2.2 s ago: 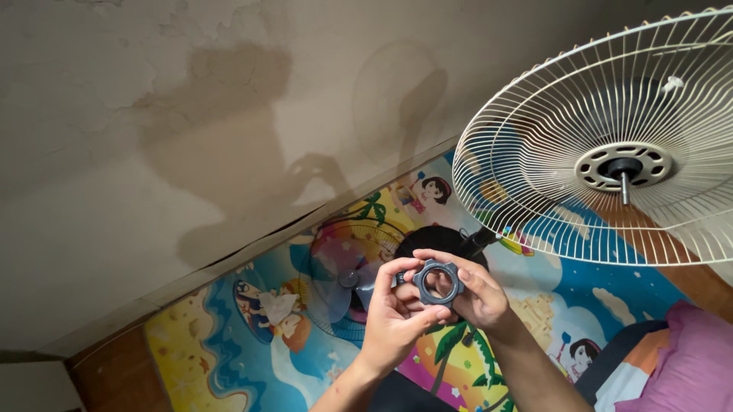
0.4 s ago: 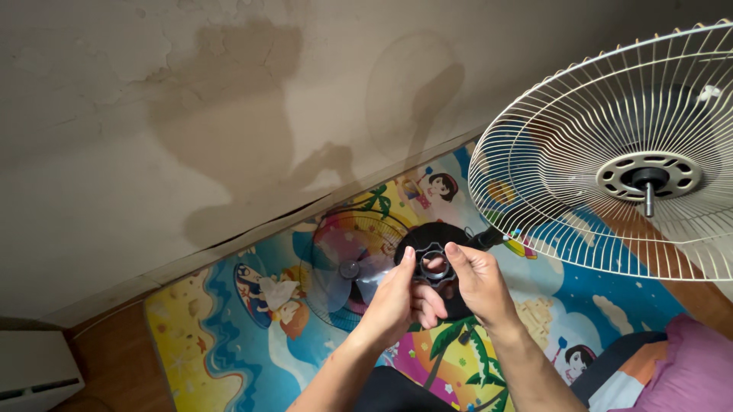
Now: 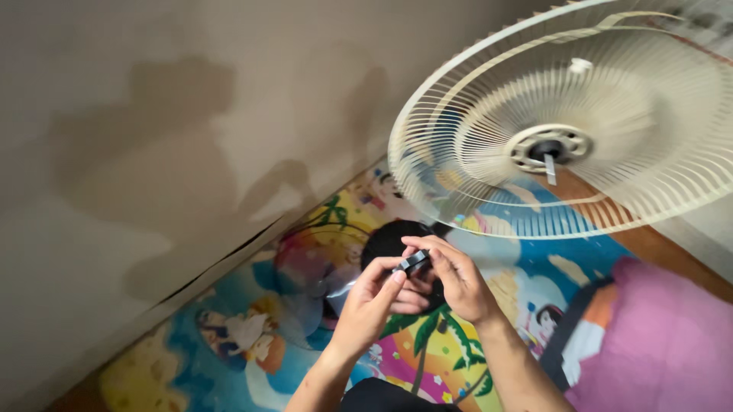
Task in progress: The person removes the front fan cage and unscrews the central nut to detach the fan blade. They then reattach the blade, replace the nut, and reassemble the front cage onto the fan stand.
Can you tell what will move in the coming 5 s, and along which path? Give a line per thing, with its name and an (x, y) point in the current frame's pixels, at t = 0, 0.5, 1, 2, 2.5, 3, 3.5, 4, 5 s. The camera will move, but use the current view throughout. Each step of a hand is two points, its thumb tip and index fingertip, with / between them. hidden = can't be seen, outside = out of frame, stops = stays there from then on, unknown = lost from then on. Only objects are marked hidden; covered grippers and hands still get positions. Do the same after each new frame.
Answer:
black plastic ring nut: (413, 262) (554, 232) (567, 167) (563, 154) (566, 153) (563, 155) (558, 169) (561, 161) (560, 153)
left hand: (401, 274)/(411, 261) (509, 252)/(500, 214) (441, 206)/(432, 192) (431, 208)/(435, 201) stops
right hand: (436, 251)/(410, 242) (569, 236)/(573, 216) (586, 166)/(592, 159) (546, 168)/(582, 145) (545, 168)/(583, 144) (539, 172)/(585, 147) (559, 172)/(584, 157) (530, 180)/(579, 151) (548, 165)/(568, 139)

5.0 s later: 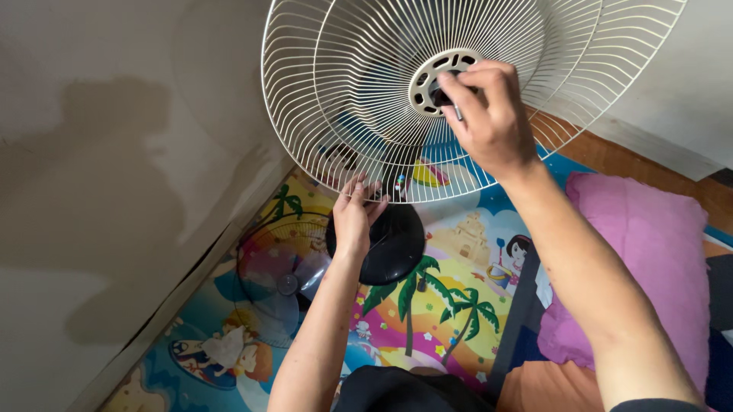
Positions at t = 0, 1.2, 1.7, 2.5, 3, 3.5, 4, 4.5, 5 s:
right hand: (442, 108)/(447, 75) (435, 106)/(463, 69) (435, 108)/(447, 80) (427, 108)/(467, 105) (449, 117)/(448, 86) (416, 117)/(454, 115) (437, 132)/(454, 117) (446, 137)/(458, 118) (443, 137)/(466, 92)

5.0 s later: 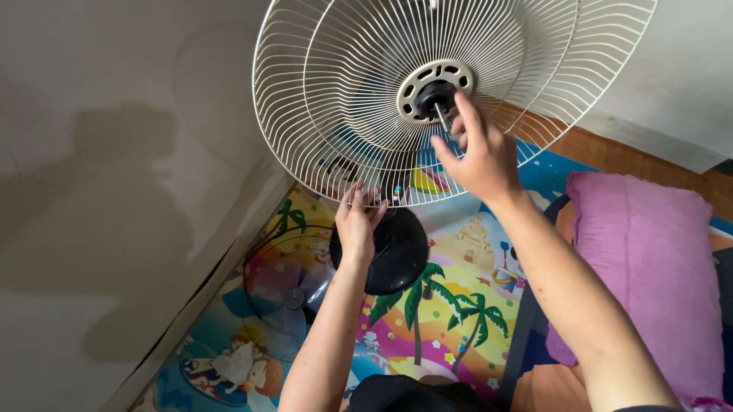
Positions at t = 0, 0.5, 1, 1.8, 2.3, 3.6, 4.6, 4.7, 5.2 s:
right hand: (434, 140)/(453, 96) (444, 131)/(455, 86) (449, 130)/(462, 87) (436, 121)/(441, 90) (413, 107)/(446, 104) (404, 117)/(448, 110) (409, 108)/(450, 106) (410, 112)/(448, 108) (447, 113)/(448, 89)

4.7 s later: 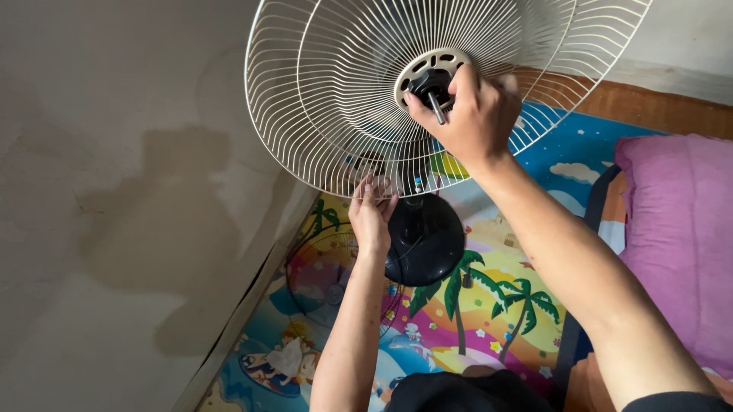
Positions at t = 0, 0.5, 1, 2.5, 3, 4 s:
right hand: (411, 103)/(451, 94) (449, 100)/(444, 75) (413, 95)/(458, 92) (410, 117)/(452, 97) (446, 102)/(448, 73) (435, 115)/(444, 75)

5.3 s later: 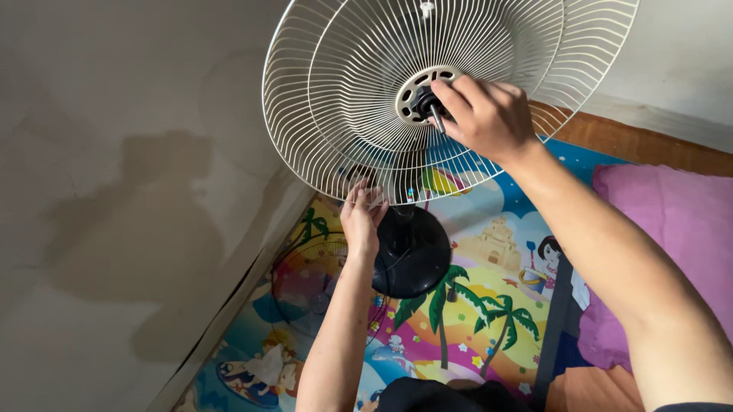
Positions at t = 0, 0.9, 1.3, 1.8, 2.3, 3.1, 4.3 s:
black plastic ring nut: (429, 102) (429, 99) (443, 110) (443, 110) (443, 110) (429, 121) (419, 130)
left hand: (359, 190)/(365, 179) (359, 189)/(364, 178) (360, 192)/(365, 183) (350, 207)/(333, 200) (303, 175)/(259, 175) (300, 143)/(298, 131) (292, 139)/(292, 129)
right hand: (432, 115)/(437, 82) (421, 122)/(452, 101) (498, 129)/(512, 110) (511, 146)/(520, 130) (474, 154)/(487, 134) (417, 131)/(439, 105) (432, 131)/(410, 121)

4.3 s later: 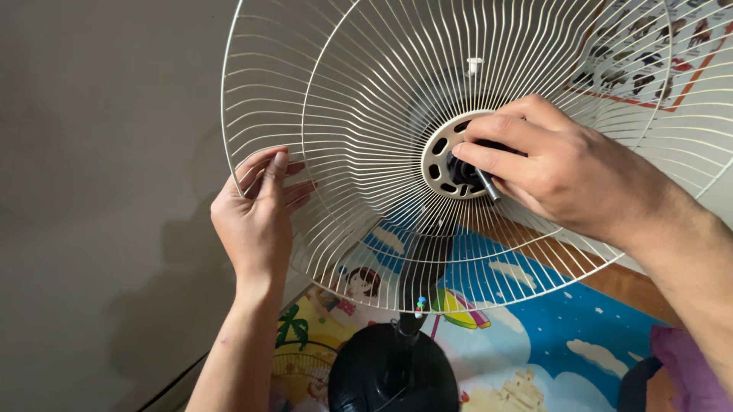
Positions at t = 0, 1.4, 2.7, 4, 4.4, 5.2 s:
left hand: (280, 155)/(286, 146) (277, 149)/(283, 140) (290, 154)/(295, 146) stops
right hand: (488, 171)/(457, 147) (457, 185)/(497, 138) (522, 234)/(554, 204) (501, 175)/(475, 139) (466, 199)/(501, 145) (457, 186)/(498, 135)

